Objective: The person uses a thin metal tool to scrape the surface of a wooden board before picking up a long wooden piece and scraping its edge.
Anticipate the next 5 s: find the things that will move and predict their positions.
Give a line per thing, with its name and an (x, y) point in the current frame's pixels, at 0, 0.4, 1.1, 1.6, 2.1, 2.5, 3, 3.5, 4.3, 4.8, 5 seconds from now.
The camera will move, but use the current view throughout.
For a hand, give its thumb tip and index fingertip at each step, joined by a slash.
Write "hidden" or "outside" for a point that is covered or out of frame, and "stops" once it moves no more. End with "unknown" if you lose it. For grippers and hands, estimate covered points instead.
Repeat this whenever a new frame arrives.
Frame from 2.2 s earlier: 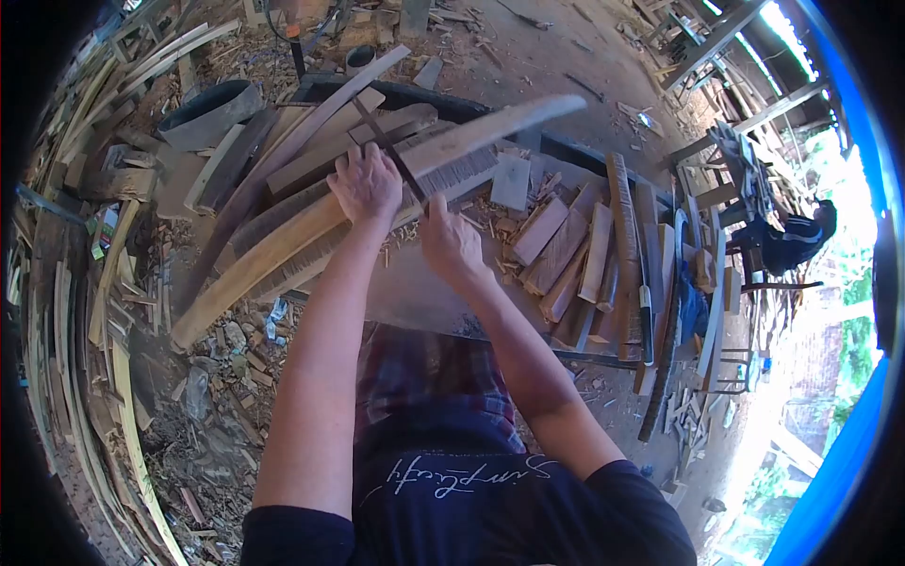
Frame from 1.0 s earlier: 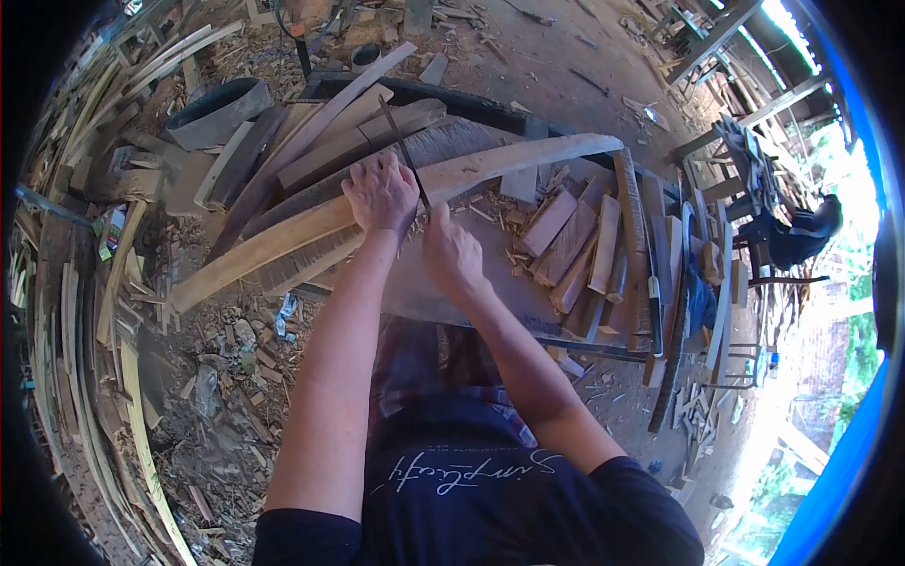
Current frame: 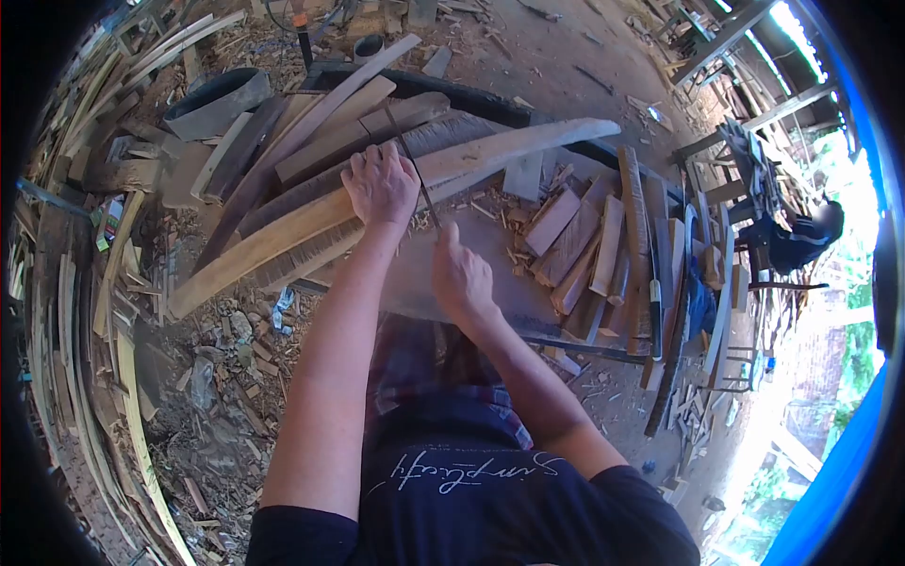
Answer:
thin narrow-bladed metal hand saw: (417, 173) (418, 172) (414, 160) (417, 171) (410, 150) (414, 146) (415, 153) (426, 164) (429, 176) (432, 184) (429, 163)
right hand: (443, 253)/(446, 244) (441, 250)/(446, 241) (439, 239)/(444, 230) (444, 258)/(449, 249) (439, 226)/(441, 214) (439, 230)/(443, 216) (434, 220)/(440, 209) (446, 248)/(450, 239) (439, 229)/(442, 220) (444, 258)/(450, 251) (437, 229)/(442, 218)

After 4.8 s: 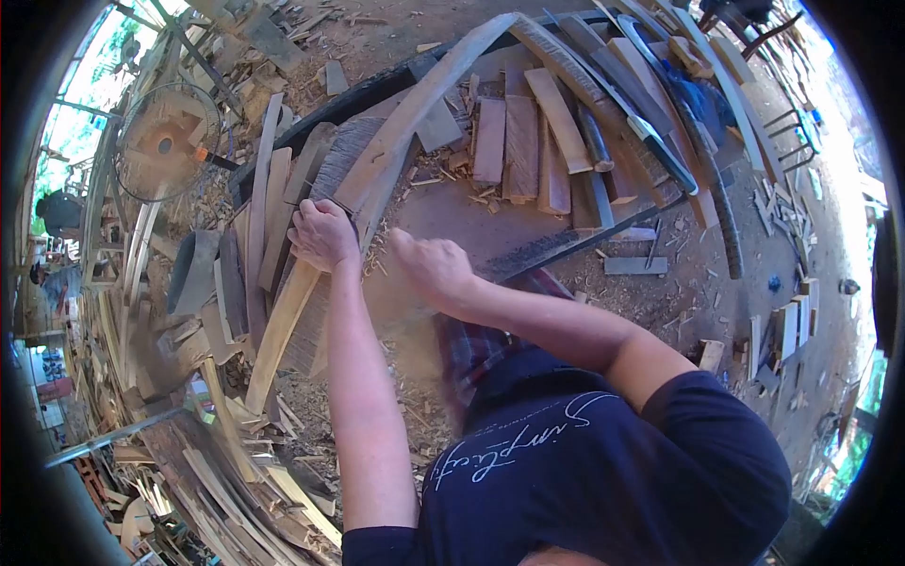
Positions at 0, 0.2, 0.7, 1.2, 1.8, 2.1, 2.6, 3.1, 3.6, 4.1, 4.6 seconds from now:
long curved light wooden plank: (349, 198) (348, 193) (347, 195) (335, 220) (321, 237) (318, 228) stops
thin narrow-bladed metal hand saw: (346, 214) (332, 200) (503, 256) (519, 259) (457, 277) (448, 237) (325, 230) (301, 222) stops
left hand: (317, 207)/(314, 214) (316, 208)/(313, 213) (314, 201)/(311, 207) (352, 212)/(327, 201) (340, 232)/(310, 225) (331, 236)/(300, 225) (331, 240)/(306, 233) (331, 241)/(309, 236) stops
right hand: (405, 258)/(406, 248) (384, 239)/(380, 228) (568, 320)/(576, 311) (570, 325)/(575, 313) (529, 330)/(538, 325) (513, 305)/(523, 300) (404, 272)/(417, 261) (371, 258)/(373, 248) (376, 254)/(375, 243) (380, 262)/(380, 253) (377, 259)/(376, 246)

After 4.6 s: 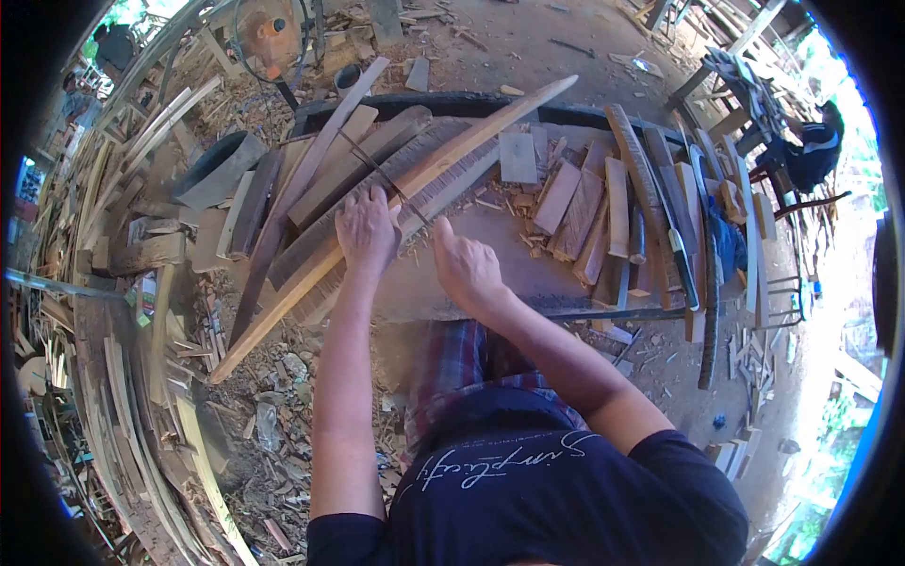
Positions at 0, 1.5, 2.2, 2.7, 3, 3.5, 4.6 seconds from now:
thin narrow-bladed metal hand saw: (386, 178) (486, 242) (500, 213) (514, 200) (514, 201) (513, 203) (520, 202)
left hand: (395, 210)/(376, 200) (397, 208)/(382, 198) (399, 413)/(394, 416) (399, 429)/(399, 430) (393, 440)/(393, 440) (396, 448)/(396, 446) (411, 446)/(407, 435)
right hand: (438, 246)/(442, 235) (525, 325)/(538, 320) (527, 292)/(540, 291) (526, 286)/(537, 283) stops

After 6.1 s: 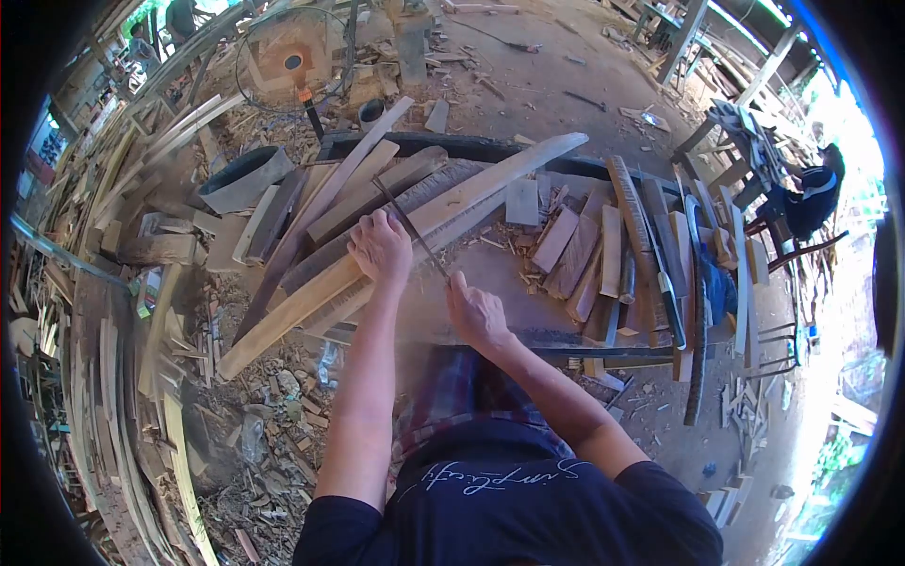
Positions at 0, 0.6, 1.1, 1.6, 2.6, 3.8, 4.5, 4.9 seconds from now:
thin narrow-bladed metal hand saw: (413, 231) (395, 207) (390, 201) (400, 218) (402, 223) (412, 231) (401, 213) (400, 209)
right hand: (448, 292)/(458, 289) (438, 270)/(443, 262) (424, 253)/(431, 247) (435, 270)/(443, 263) (443, 284)/(447, 276) (450, 293)/(456, 284) (440, 274)/(445, 265) (438, 269)/(442, 261)

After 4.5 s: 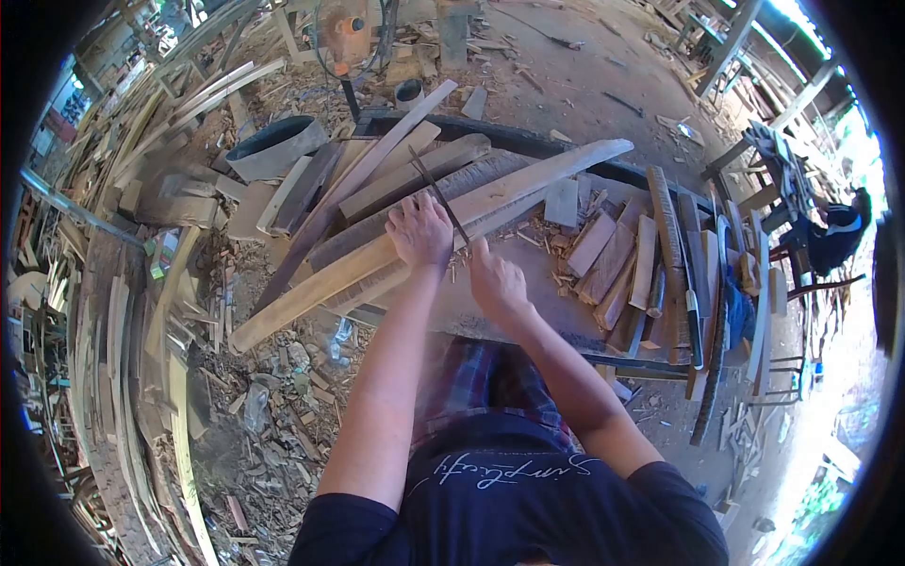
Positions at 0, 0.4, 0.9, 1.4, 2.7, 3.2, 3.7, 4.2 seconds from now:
thin narrow-bladed metal hand saw: (443, 200) (442, 195) (453, 217) (454, 217) (445, 196) (446, 186) (454, 205) (460, 217)
right hand: (477, 266)/(483, 258) (475, 261)/(480, 254) (487, 289)/(491, 279) (484, 290)/(489, 279) (474, 264)/(476, 251) (471, 253)/(475, 245) (481, 277)/(486, 268) (483, 286)/(488, 277)

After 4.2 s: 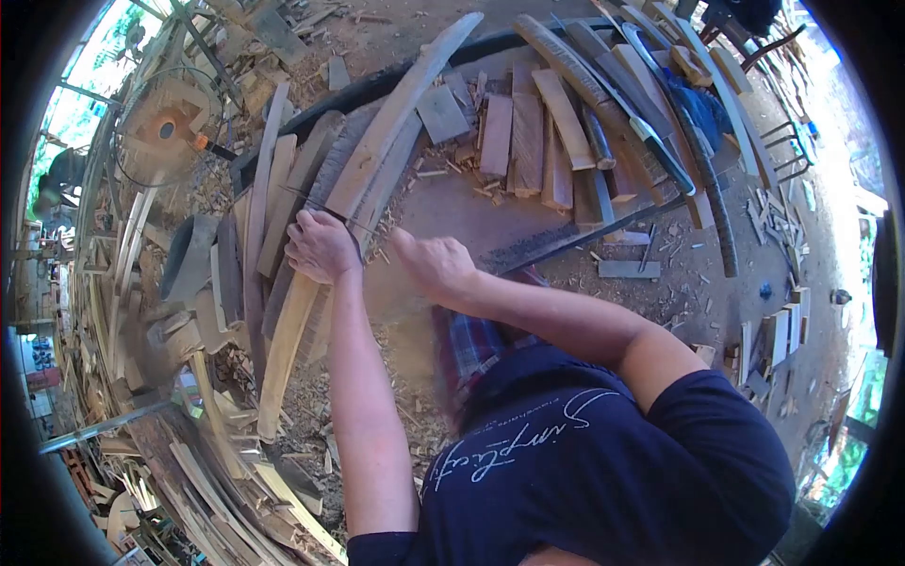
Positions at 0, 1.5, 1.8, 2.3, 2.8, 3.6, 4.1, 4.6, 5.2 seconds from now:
thin narrow-bladed metal hand saw: (337, 214) (325, 208) (307, 200) (321, 205) (328, 209) (449, 221) (342, 217) (345, 213) (304, 194)
right hand: (403, 257)/(403, 246) (395, 252)/(393, 242) (379, 237)/(377, 226) (393, 247)/(389, 234) (398, 254)/(399, 243) (516, 290)/(528, 282) (411, 261)/(423, 253) (408, 259)/(413, 248) (376, 241)/(382, 231)

